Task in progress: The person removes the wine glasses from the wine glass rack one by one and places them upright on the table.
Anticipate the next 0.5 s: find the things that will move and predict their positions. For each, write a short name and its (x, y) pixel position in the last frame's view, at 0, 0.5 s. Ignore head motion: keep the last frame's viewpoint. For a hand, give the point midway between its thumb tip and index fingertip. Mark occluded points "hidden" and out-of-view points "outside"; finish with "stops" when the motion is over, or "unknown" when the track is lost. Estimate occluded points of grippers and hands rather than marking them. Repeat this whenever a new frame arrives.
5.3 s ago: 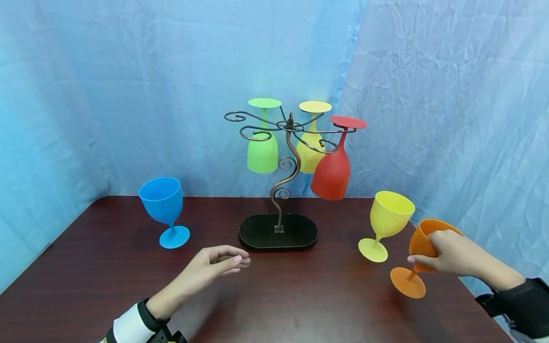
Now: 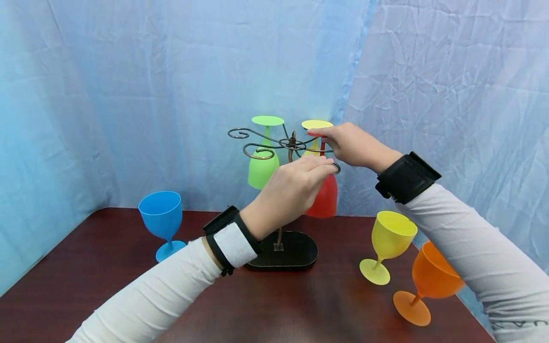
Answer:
red plastic wine glass: (324, 189) (336, 178)
right hand: (318, 138) (339, 130)

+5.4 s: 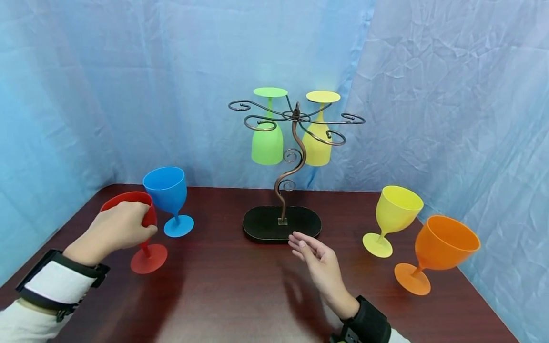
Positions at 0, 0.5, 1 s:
left hand: (154, 230) (156, 227) (172, 166)
right hand: (297, 237) (314, 217) (351, 119)

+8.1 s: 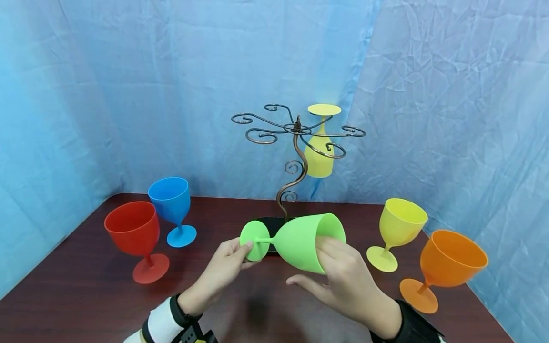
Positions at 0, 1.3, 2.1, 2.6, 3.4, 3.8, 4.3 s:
green plastic wine glass: (299, 242) (360, 240) (384, 246) (386, 250) stops
left hand: (259, 243) (277, 270) (272, 278) (270, 277) (265, 261) (256, 184) (286, 137)
right hand: (295, 268) (365, 266) (388, 261) (391, 263) (389, 266) (379, 211) (330, 104)

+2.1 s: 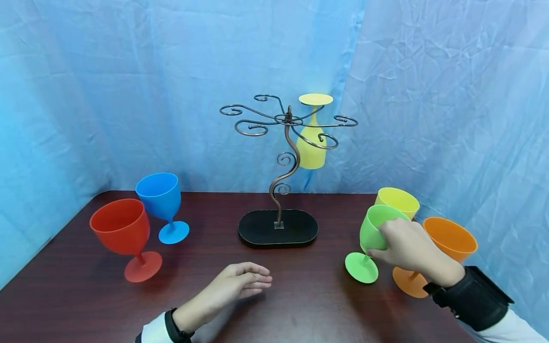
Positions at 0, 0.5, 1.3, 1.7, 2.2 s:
left hand: (266, 272) (264, 272) (259, 256) (246, 179) (277, 129)
right hand: (381, 251) (384, 253) (383, 256) (372, 202) (321, 94)

